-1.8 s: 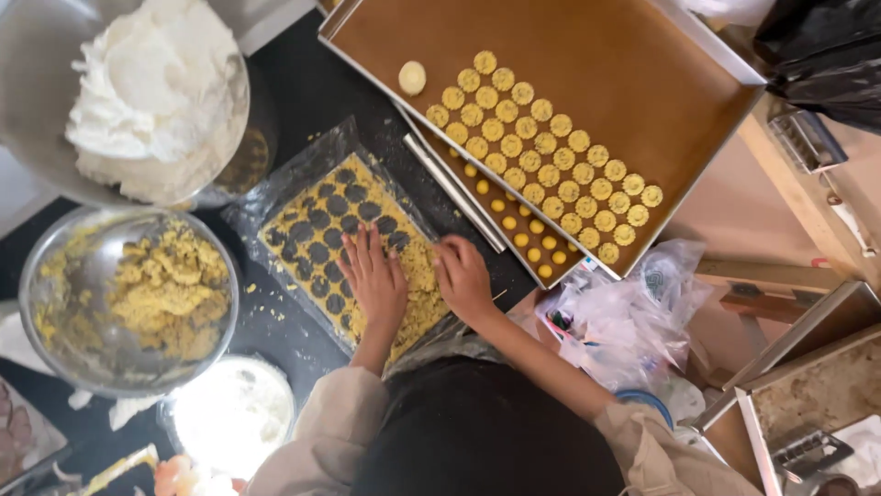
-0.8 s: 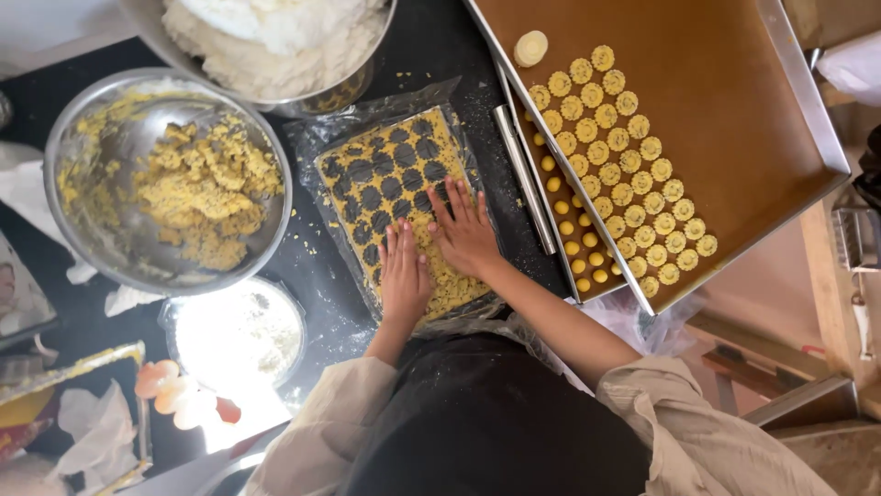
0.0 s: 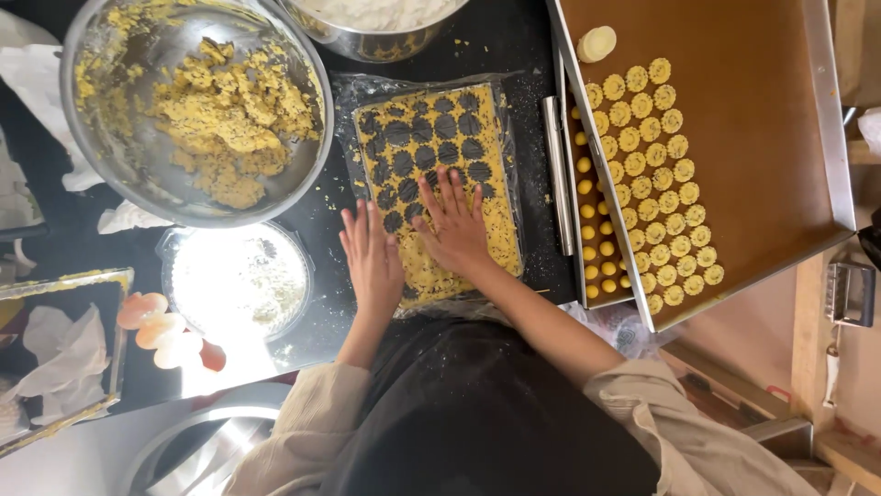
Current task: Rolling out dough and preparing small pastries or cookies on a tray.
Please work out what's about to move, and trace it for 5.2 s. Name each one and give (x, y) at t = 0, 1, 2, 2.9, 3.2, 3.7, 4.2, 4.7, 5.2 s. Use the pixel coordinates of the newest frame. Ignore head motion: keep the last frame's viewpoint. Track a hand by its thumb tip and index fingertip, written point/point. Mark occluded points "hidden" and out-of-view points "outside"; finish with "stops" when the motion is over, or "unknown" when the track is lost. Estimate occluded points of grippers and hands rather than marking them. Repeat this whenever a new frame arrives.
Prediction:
handful of yellow dough: hidden (210, 114) (178, 84) (157, 91) (184, 91) (368, 167) (431, 236) hidden hidden
left hand: (390, 241)/(374, 208) (254, 141)/(240, 103) (171, 73)/(164, 65) (107, 77)/(143, 95) (138, 83)/(166, 100) (202, 174)/(199, 163) (380, 277)/(381, 266) (369, 303)/(372, 292) (353, 280)/(358, 270)
right hand: (413, 223)/(421, 180) (353, 261)/(340, 207) (472, 221)/(468, 206) (141, 84)/(169, 98) (160, 49)/(174, 62) (356, 136)/(342, 155) (415, 234)/(428, 217) (374, 224)/(370, 180) (357, 196)/(367, 149)

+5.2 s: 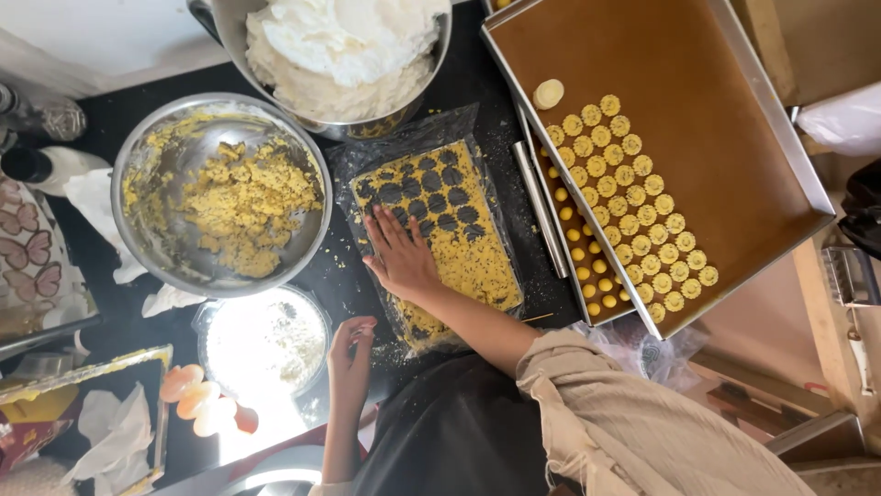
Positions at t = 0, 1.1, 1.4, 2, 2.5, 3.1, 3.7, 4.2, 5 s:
left hand: (370, 331)/(373, 321) (434, 266)/(406, 237) (438, 256)/(412, 230) (438, 255)/(419, 228) (439, 263)/(423, 233) (436, 259)/(416, 228) (432, 262)/(412, 230) (431, 268)/(404, 233) (429, 264)/(404, 228)
right hand: (363, 256)/(367, 215) (408, 233)/(407, 197) (438, 231)/(438, 194) (421, 241)/(412, 209) (436, 248)/(437, 211) (435, 257)/(433, 221) (443, 268)/(444, 230) (643, 337)/(651, 326) (588, 294)/(619, 275)

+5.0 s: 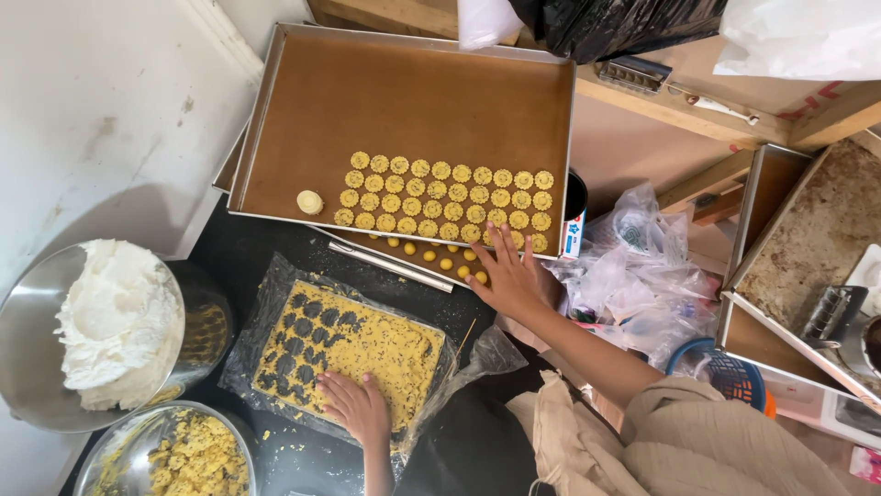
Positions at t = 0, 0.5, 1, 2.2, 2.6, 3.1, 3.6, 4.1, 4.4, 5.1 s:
right hand: (467, 279)/(474, 242) (447, 281)/(454, 241) (450, 283)/(453, 239) (389, 266)/(384, 225) (358, 269)/(348, 221) (413, 261)/(419, 227) (477, 275)/(479, 258) (377, 351)/(354, 333) (373, 367)/(348, 349) (420, 336)/(400, 322)

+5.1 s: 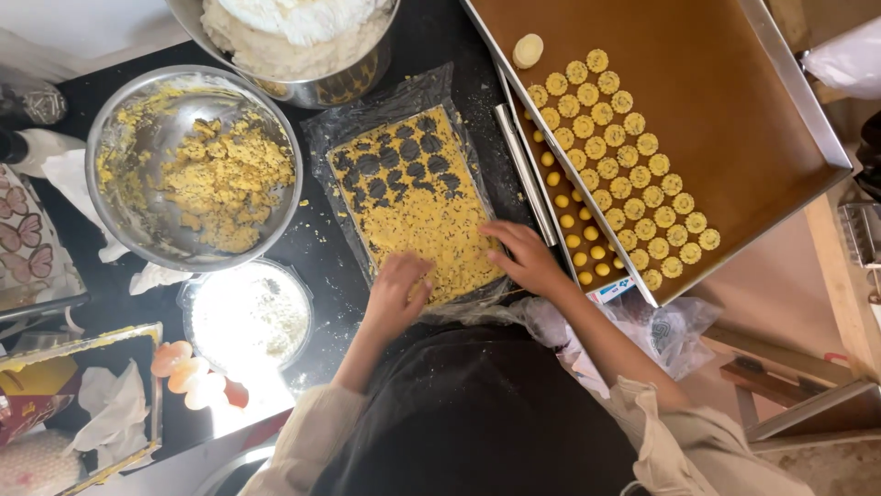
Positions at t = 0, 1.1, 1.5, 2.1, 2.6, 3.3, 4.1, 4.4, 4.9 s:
steel rolling pin: (526, 175) (526, 175) (526, 175) (526, 175) (507, 155) (464, 224) (417, 216) (408, 191) (435, 251)
clear plastic cover sheet: (489, 313) (457, 245) (412, 226) (397, 189) (393, 173) stops
left hand: (423, 277)/(416, 250) (412, 266)/(403, 264) (355, 212)/(369, 207) (303, 132)/(300, 138) (346, 165)/(311, 136) (374, 253)/(353, 220) (388, 204)/(366, 175) (377, 168)/(352, 141) (412, 274)/(393, 243)
right hand: (490, 253)/(481, 225) (509, 173)/(496, 147) (437, 184)/(431, 180) (425, 86)/(422, 82) (487, 180)/(505, 149) (474, 230)/(480, 216) (410, 190)/(411, 155) (401, 164)/(407, 123) (458, 259)/(452, 229)

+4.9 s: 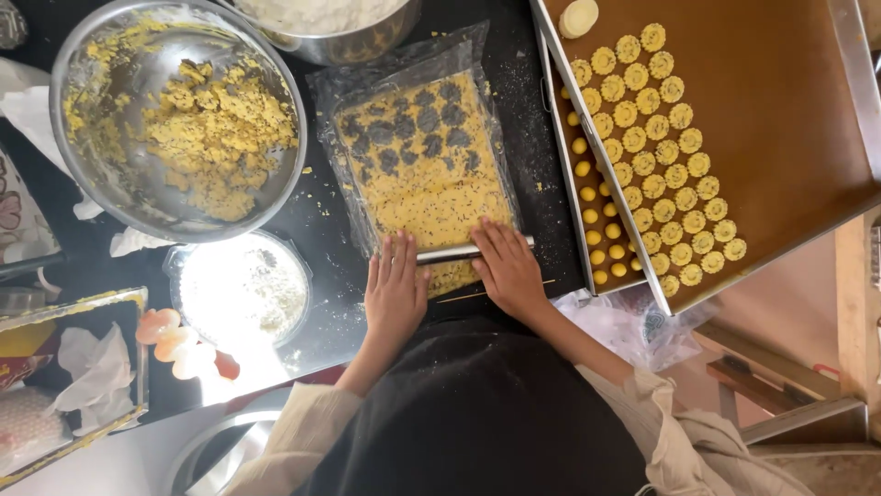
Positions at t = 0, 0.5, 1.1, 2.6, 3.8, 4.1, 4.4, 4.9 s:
steel rolling pin: (454, 252) (475, 275) (436, 201) (449, 214) (434, 193) (445, 245) (466, 283) (442, 241)
left hand: (425, 271)/(408, 234) (440, 275)/(424, 242) (413, 188)/(385, 152) (420, 197)/(399, 159) (408, 194)/(390, 159) (413, 224)/(382, 192) (431, 269)/(419, 236) (427, 214)/(405, 172)
right hand: (475, 260)/(473, 227) (473, 264)/(482, 239) (425, 192)/(430, 151) (424, 194)/(428, 152) (410, 190)/(413, 145) (454, 197)/(461, 155) (481, 262)/(482, 236) (464, 224)/(475, 191)

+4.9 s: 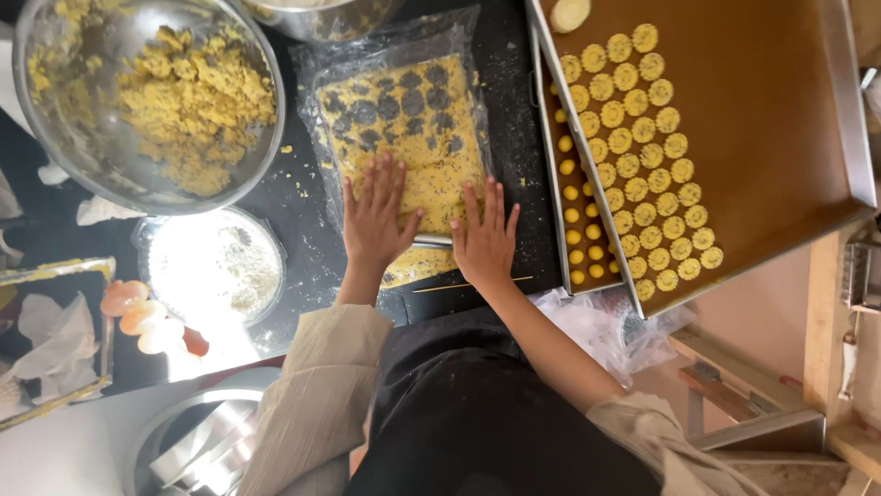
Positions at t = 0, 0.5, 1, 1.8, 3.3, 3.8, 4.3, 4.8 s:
steel rolling pin: (431, 240) (431, 238) (447, 243) (470, 256) (452, 291) (429, 282) (450, 316) (437, 316)
left hand: (418, 207)/(399, 162) (405, 213)/(411, 176) (427, 210)/(426, 165) (457, 215)/(466, 181) (465, 330)/(448, 343) (419, 337)/(387, 362) (457, 344)/(430, 355) (441, 327)/(414, 329)
right hand: (456, 220)/(470, 187) (448, 248)/(478, 211) (479, 275)/(483, 249) (460, 259)/(459, 235) (424, 293)/(392, 281) (398, 323)/(355, 293) (421, 314)/(385, 289) (408, 323)/(399, 308)

